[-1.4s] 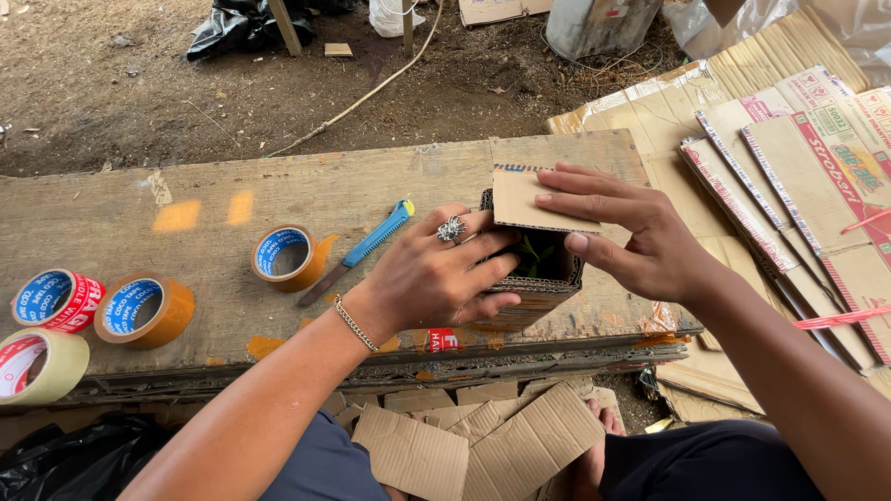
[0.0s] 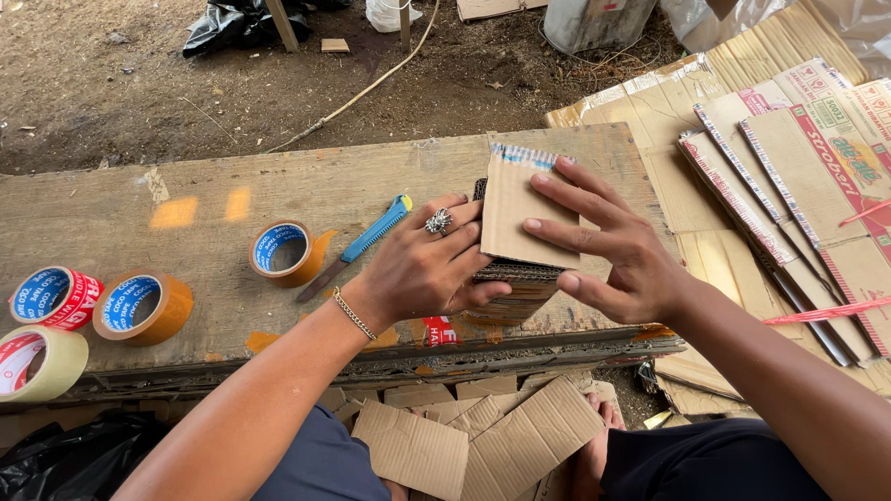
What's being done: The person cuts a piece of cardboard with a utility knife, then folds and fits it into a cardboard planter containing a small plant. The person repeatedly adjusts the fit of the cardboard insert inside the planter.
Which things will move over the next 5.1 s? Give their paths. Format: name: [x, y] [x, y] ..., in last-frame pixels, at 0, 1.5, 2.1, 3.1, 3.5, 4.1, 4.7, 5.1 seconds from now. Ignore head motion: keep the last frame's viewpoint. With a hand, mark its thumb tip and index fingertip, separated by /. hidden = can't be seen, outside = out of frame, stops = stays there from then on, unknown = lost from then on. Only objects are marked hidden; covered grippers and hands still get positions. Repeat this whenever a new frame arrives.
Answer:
small cardboard piece with blue printed edge: [532, 209] [528, 209] [527, 221] [563, 199] [550, 201] [542, 209] [530, 218] [528, 214]
left hand: [510, 290]/[483, 254] [488, 284]/[487, 242] [462, 310]/[471, 300] [544, 282]/[516, 183] [531, 288]/[503, 189] [523, 297]/[494, 197] [508, 299]/[490, 207] [497, 289]/[487, 203]
right hand: [563, 280]/[528, 229] [562, 272]/[523, 229] [561, 276]/[518, 241] [610, 248]/[581, 200] [598, 252]/[570, 198] [593, 261]/[560, 213] [599, 242]/[544, 222] [578, 263]/[541, 228]

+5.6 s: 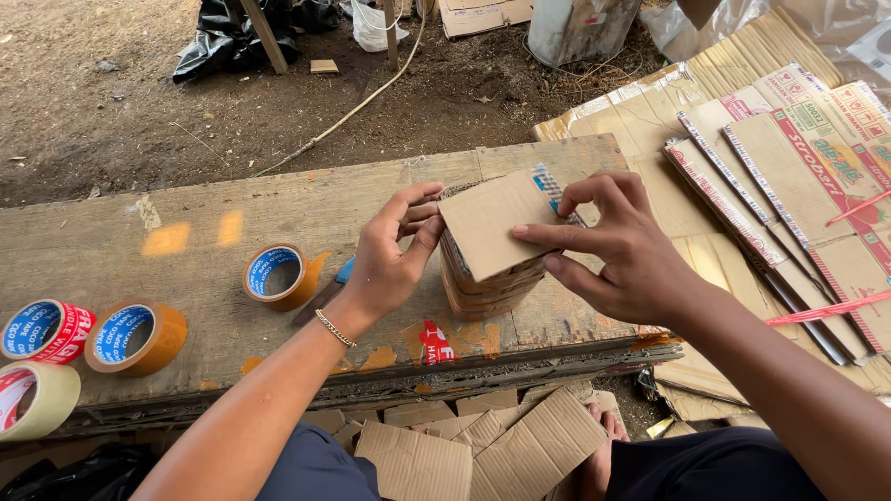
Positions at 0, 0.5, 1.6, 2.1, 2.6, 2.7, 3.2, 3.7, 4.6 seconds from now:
small cardboard piece with blue printed edge: [504, 223] [511, 244] [507, 229] [509, 228] [506, 226] [503, 223] [494, 195] [490, 205] [499, 210]
left hand: [445, 224]/[444, 185] [506, 313]/[465, 185] [502, 306]/[458, 172] [509, 293]/[475, 180] [504, 284]/[486, 195] [500, 274]/[483, 190] [490, 248]/[471, 174] [481, 255]/[461, 186] [487, 257]/[502, 230]
right hand: [548, 265]/[521, 237] [541, 290]/[530, 264] [526, 300]/[491, 235] [521, 287]/[491, 231] [523, 286]/[493, 229] [523, 285]/[494, 228] [564, 232]/[546, 213] [568, 228]/[556, 229] [609, 182]/[585, 185]

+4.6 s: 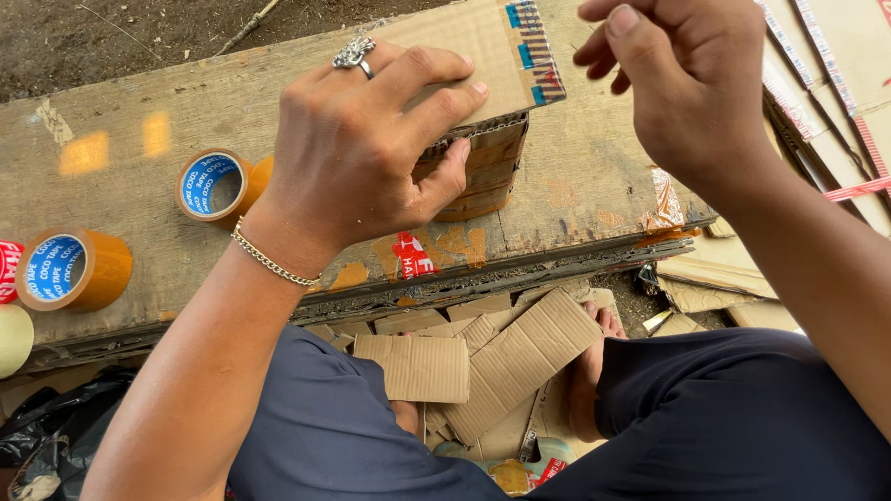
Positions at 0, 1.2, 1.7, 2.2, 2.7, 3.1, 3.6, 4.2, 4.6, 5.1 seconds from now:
small cardboard piece with blue printed edge: [466, 63] [468, 64] [446, 15] [190, 128] [227, 172] [198, 235] [525, 263] [616, 159] [488, 336] [390, 235]
blue utility knife: [287, 166] [287, 166] [287, 166] [287, 166] [340, 143] [473, 164] [696, 198] [690, 122] [672, 134] [528, 100]
taped cardboard planter with small plant: [477, 156] [477, 156] [477, 156] [477, 156] [477, 156] [477, 156] [477, 156] [477, 156] [477, 156] [430, 122]
left hand: [455, 137]/[472, 93] [463, 145]/[464, 73] [354, 79]/outside [134, 144]/[116, 104] [170, 174]/[158, 147] [102, 220]/[105, 179] [490, 268]/[482, 243] [582, 160]/[600, 136] [492, 300]/[503, 268] [362, 232]/[372, 209]
right hand: [628, 12]/[593, 23] [563, 69]/[567, 105] [600, 83]/[592, 104] [377, 269]/[349, 232] [354, 202]/[347, 191] [343, 255]/[344, 243] [700, 210]/[725, 224] [673, 150]/[675, 137] [611, 111]/[607, 66] [472, 172]/[481, 11]

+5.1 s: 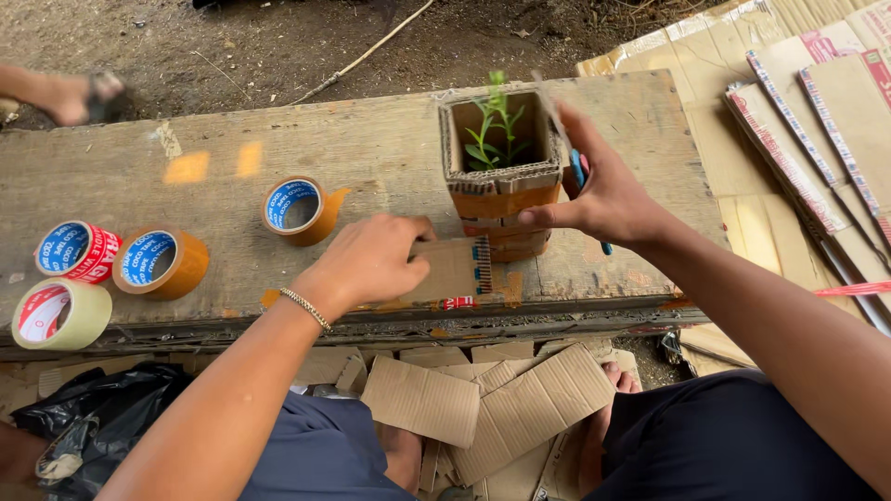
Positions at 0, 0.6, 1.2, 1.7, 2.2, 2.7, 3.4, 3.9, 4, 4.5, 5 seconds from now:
small cardboard piece with blue printed edge: [439, 270] [468, 216] [457, 215] [426, 201] [436, 216] stops
blue utility knife: [578, 170] [675, 144] [663, 187] [491, 210] [493, 211] [458, 225] [471, 228] [457, 224] stops
taped cardboard planter with small plant: [501, 178] [611, 125] [600, 127] stops
left hand: [416, 264]/[425, 245] [443, 211]/[445, 201] [433, 213]/[441, 199] [405, 199]/[417, 182] [412, 216]/[430, 177] [407, 213]/[428, 185] [413, 208]/[430, 187] [416, 209]/[433, 186] [416, 210]/[433, 186] [413, 209]/[432, 186] [414, 206]/[427, 181]
right hand: [524, 224]/[544, 97] [594, 159]/[680, 82] [631, 206]/[633, 205] [472, 203]/[480, 195] [483, 236]/[499, 192] [477, 265]/[468, 222] [485, 265]/[478, 217] [476, 275]/[464, 228] [476, 280]/[462, 232] [473, 282]/[458, 233] [471, 275]/[463, 227]

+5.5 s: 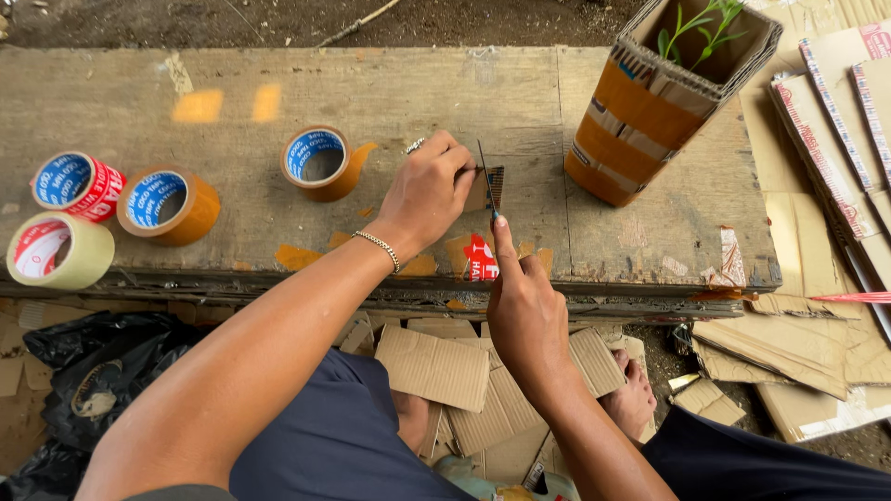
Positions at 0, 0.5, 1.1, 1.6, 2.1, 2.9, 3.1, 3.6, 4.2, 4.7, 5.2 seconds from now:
blue utility knife: [494, 212] [489, 216] [490, 190] [495, 186] [497, 197] [497, 221] [497, 228] [497, 236] [506, 235] [509, 236] [500, 219]
left hand: [470, 175]/[469, 169] [470, 173]/[472, 168] [473, 171]/[473, 171] [480, 169]/[478, 167] [482, 167]/[479, 167] [481, 167]/[479, 167] [479, 166]/[477, 166] [484, 169]/[481, 167] [480, 159]/[486, 160] [497, 161]/[489, 163] [497, 170]/[487, 172]
right hand: [505, 277]/[503, 218] [501, 284]/[497, 223] [506, 246]/[497, 194] [509, 243]/[502, 191] [508, 260]/[508, 206] [502, 277]/[505, 225] [503, 281]/[507, 231] [501, 289]/[508, 243] [521, 283]/[512, 240] [529, 285]/[515, 237] [524, 268]/[509, 217]

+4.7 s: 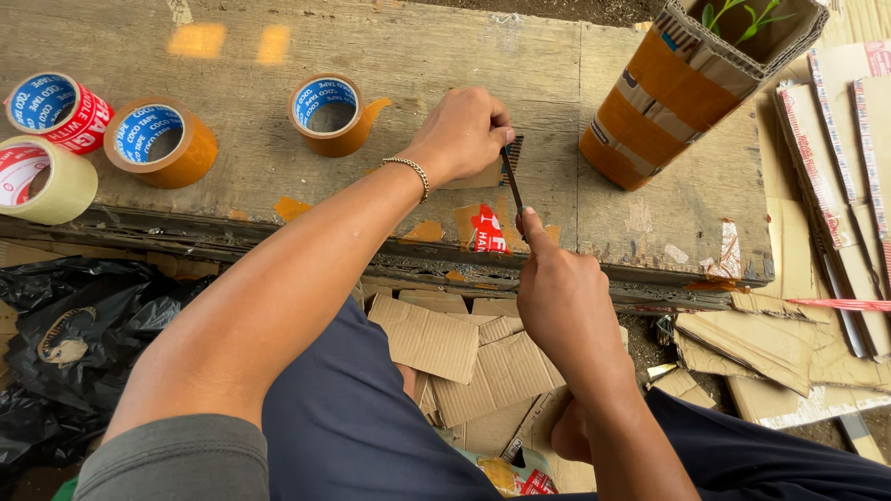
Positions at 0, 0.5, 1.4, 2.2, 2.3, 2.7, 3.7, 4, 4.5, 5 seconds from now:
small cardboard piece with blue printed edge: [486, 167] [493, 169] [496, 166] [499, 218] [491, 219] [497, 211] [488, 207] [477, 199] [477, 202] [467, 188]
blue utility knife: [519, 209] [510, 192] [504, 170] [534, 208] [526, 209] [524, 207] [520, 206] [512, 215] [512, 224] [510, 236]
left hand: [512, 133]/[503, 135] [509, 143]/[499, 143] [506, 154]/[499, 129] [548, 178]/[527, 173] [556, 182]/[521, 167] [565, 186]/[527, 169] [564, 181]/[518, 164] [552, 178]/[507, 160] [551, 177]/[508, 161] [545, 154]/[500, 143]
right hand: [535, 260]/[524, 210] [530, 243]/[519, 191] [514, 230]/[513, 170] [544, 258]/[540, 211] [537, 257]/[532, 210] [533, 253]/[530, 204] [537, 272]/[525, 205] [531, 282]/[520, 219] [524, 268]/[521, 222] [520, 277]/[515, 230]

